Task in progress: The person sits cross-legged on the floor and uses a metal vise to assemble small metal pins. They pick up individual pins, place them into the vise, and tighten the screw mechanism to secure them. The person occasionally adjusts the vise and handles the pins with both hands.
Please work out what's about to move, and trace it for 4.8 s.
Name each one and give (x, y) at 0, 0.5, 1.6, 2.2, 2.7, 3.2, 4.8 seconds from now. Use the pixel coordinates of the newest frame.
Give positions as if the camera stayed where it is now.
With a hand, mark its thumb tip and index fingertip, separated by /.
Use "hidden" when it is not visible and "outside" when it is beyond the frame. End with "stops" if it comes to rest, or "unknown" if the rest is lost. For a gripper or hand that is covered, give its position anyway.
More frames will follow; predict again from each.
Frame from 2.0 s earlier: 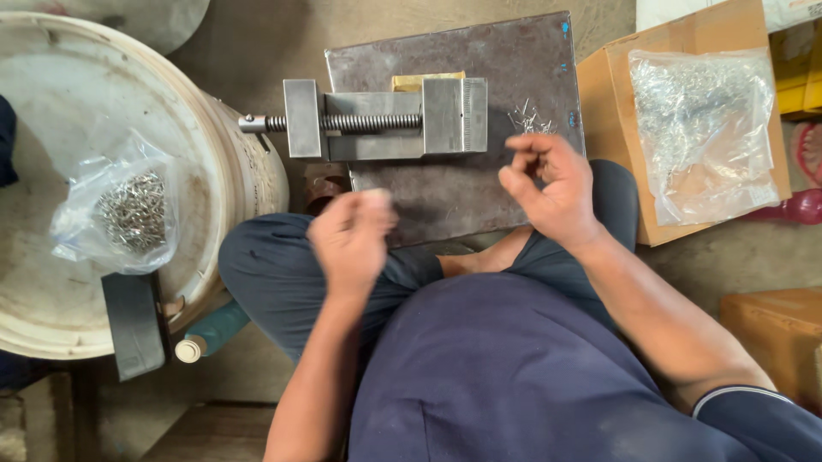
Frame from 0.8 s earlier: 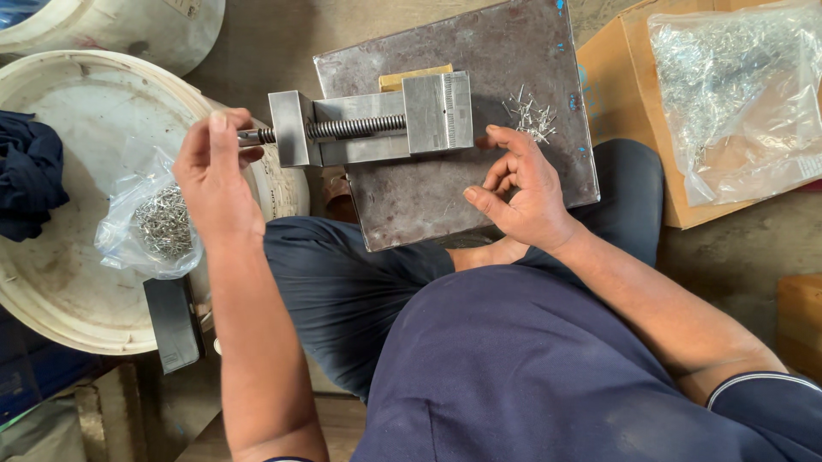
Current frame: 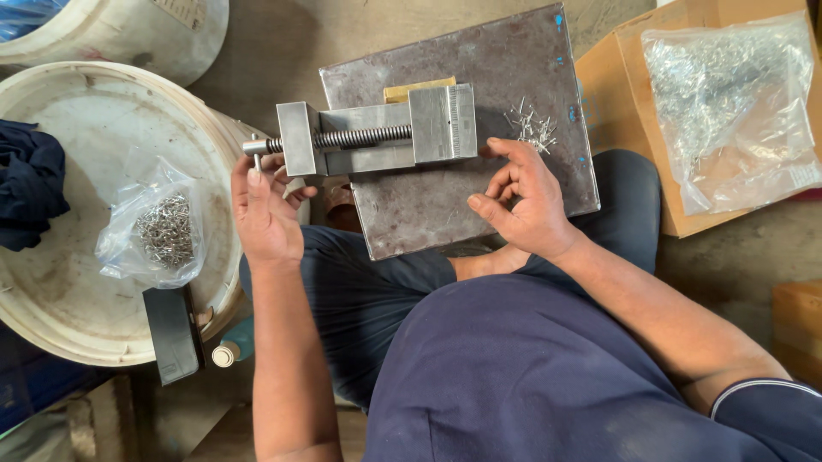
steel screw vise: (376, 131) (365, 128) (366, 122) (349, 138) (365, 163) stops
brass bar: (419, 87) (419, 87) (419, 87) (419, 87) (468, 37) outside hidden
left hand: (253, 175)/(255, 151) (229, 62)/(242, 62) (272, 87)/(269, 118) (256, 127)/(229, 124) (270, 237)/(242, 226) (246, 303)/(232, 288) (283, 323)/(268, 309)
right hand: (474, 199)/(494, 142) (385, 166)/(392, 50) (403, 145)/(408, 65) (411, 52)/(392, 45) (384, 62)/(383, 88) (511, 28)/(496, 3) (483, 80)/(471, 55)

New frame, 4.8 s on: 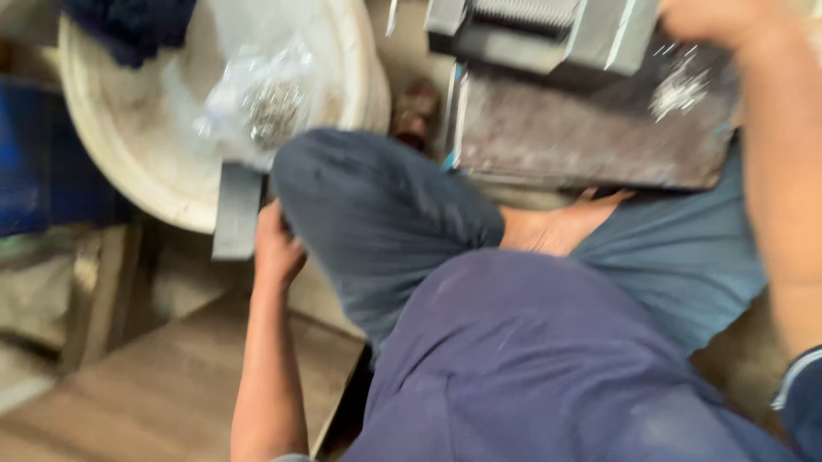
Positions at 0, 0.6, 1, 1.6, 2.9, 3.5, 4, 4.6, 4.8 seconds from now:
steel screw vise: (546, 23) (546, 23) (487, 16) (487, 13) (490, 1) outside outside outside outside
left hand: (309, 222)/(299, 205) (568, 65)/outside (539, 79)/outside (537, 68)/outside (539, 67)/outside (545, 69)/outside (549, 74)/outside (550, 76)/outside (553, 80)/outside
right hand: (581, 31)/outside outside outside outside outside outside outside outside/(656, 9) outside

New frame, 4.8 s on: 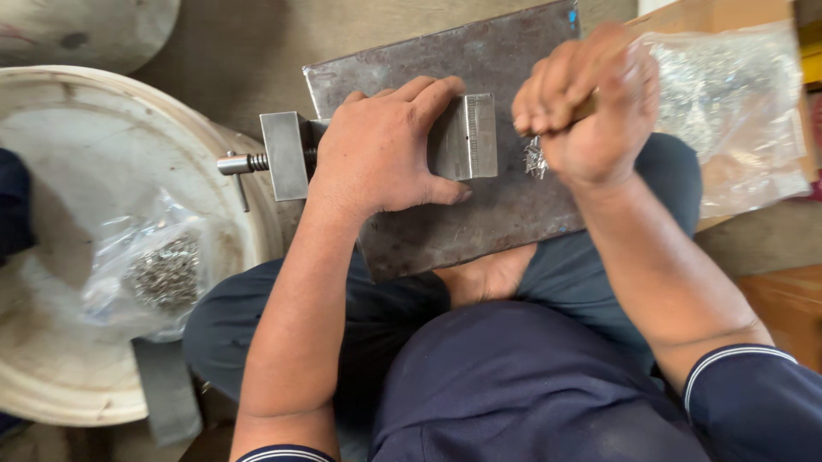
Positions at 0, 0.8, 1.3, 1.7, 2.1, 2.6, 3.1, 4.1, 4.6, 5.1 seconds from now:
steel screw vise: (378, 146) (345, 182) (345, 182) (345, 182) (345, 182) (345, 182) (345, 182) (333, 210) (367, 164) (367, 143)
brass bar: (581, 113) (611, 72) (572, 84) (503, 123) (527, 98) (461, 93) (487, 51) (405, 86) stops
left hand: (453, 198)/(448, 87) (404, 146)/(403, 53) (371, 136)/(394, 56) (276, 122)/(356, 51) (291, 119)/(360, 48) (300, 112)/(347, 31) (156, 206)/(142, 195) (136, 156)/(193, 110) (229, 114)/(244, 129) (212, 164)/(241, 161)
right hand: (629, 60)/(580, 101) (654, 15)/(625, 29) (536, 80)/(544, 63) (461, 144)/(474, 118) (472, 120)/(494, 93) (437, 129)/(443, 52) (473, 63)/(464, 24) (410, 169)/(434, 72) (439, 203)/(480, 91) (488, 249)/(485, 202)

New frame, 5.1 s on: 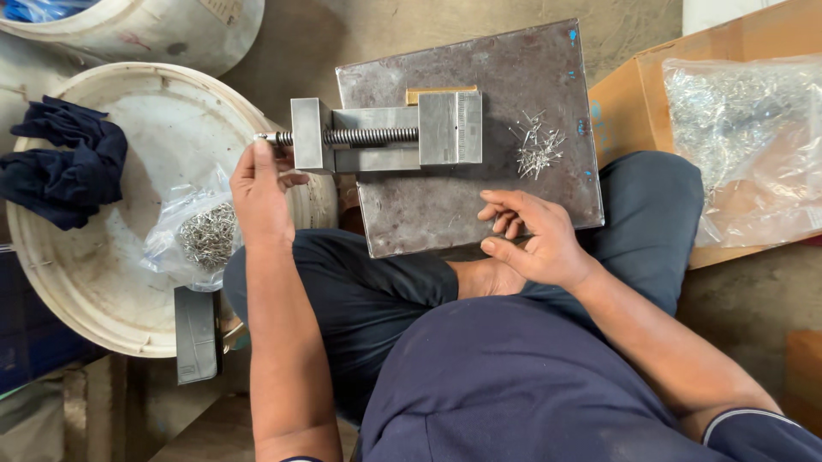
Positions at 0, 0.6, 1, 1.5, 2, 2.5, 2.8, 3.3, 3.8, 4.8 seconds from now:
steel screw vise: (385, 133) (389, 130) (387, 131) (375, 146) (353, 144) (356, 142) (356, 142) (356, 142) (356, 142) (391, 132)
bunch of small metal pins: (457, 127) (457, 127) (457, 127) (457, 127) (440, 179) (447, 185) (460, 184) (426, 202) hidden hidden
left hand: (259, 142)/(283, 143) (275, 140)/(264, 131) (267, 145)/(255, 130) (447, 181)/(475, 182) (377, 150)/(485, 156) (404, 150)/(482, 160) (457, 163)/(485, 160) (425, 168)/(446, 173) (194, 215)/(205, 218) (281, 144)/(284, 130)
right hand: (488, 244)/(487, 197) (489, 241)/(485, 206) (490, 238)/(484, 205) (469, 190)/(462, 74) (463, 205)/(450, 104) (499, 224)/(520, 136) (541, 201)/(556, 138) (553, 177)/(562, 141) (542, 177)/(548, 148) (530, 216)/(527, 184)

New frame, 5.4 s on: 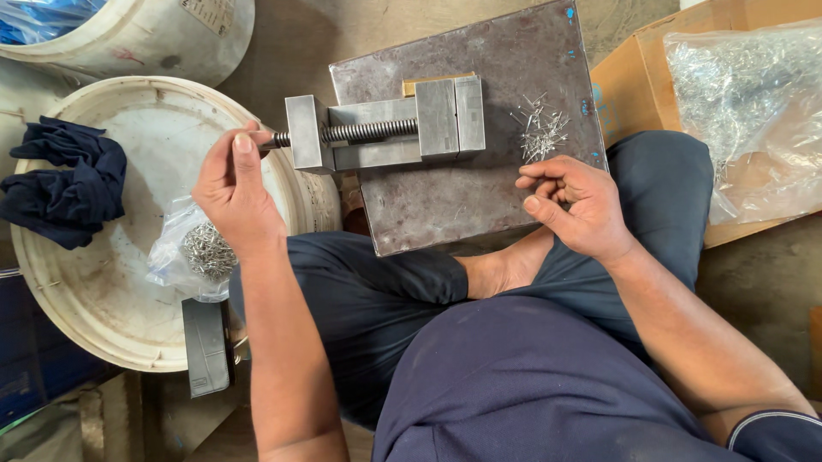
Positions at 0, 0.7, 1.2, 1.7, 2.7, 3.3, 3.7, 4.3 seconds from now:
small metal pin: hidden hidden hidden hidden hidden (512, 185) (510, 184) (483, 201)
left hand: (245, 134)/(246, 121) (260, 149)/(243, 136) (261, 149)/(243, 137) (326, 225)/(325, 218) (455, 201)/(450, 200) (454, 198)/(449, 195) (472, 206)/(466, 181) (480, 210)/(479, 203)
right hand: (528, 202)/(523, 172) (525, 204)/(523, 174) (524, 205)/(520, 178) (568, 140)/(565, 128) (525, 189)/(503, 180) (516, 191)/(518, 183) (515, 186)/(518, 185) (491, 201)/(496, 193)

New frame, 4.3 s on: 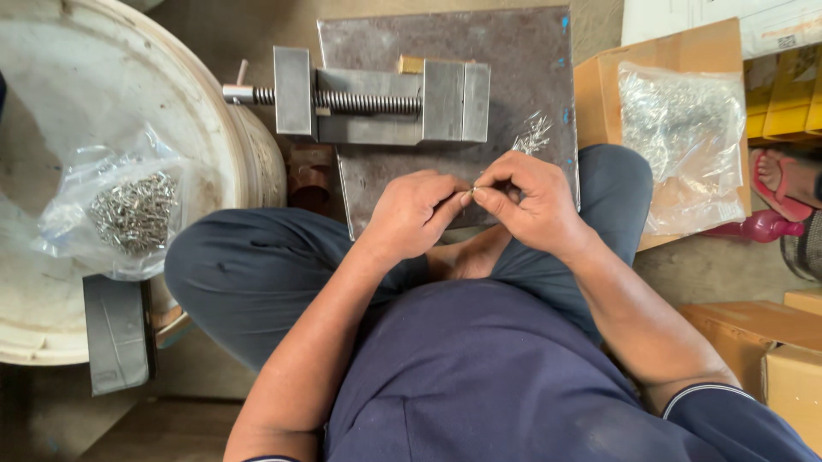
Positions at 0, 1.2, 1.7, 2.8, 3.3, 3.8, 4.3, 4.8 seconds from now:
small metal pin: hidden (492, 171) (488, 166) (474, 91) hidden hidden hidden hidden
small metal pin: hidden hidden hidden hidden hidden (504, 174) (483, 179) (477, 173)
left hand: (469, 199)/(466, 191) (459, 185)/(454, 169) (464, 187)/(459, 165) (470, 192)/(464, 170) (467, 187)/(462, 167) (463, 186)/(459, 167) (468, 192)/(467, 162) (469, 192)/(468, 175)
right hand: (480, 191)/(484, 183) (517, 182)/(518, 174) (498, 171)/(502, 168) (481, 91)/(487, 85) (500, 106)/(498, 90) (513, 186)/(512, 179) (493, 182)/(490, 181) (490, 170)/(492, 166)

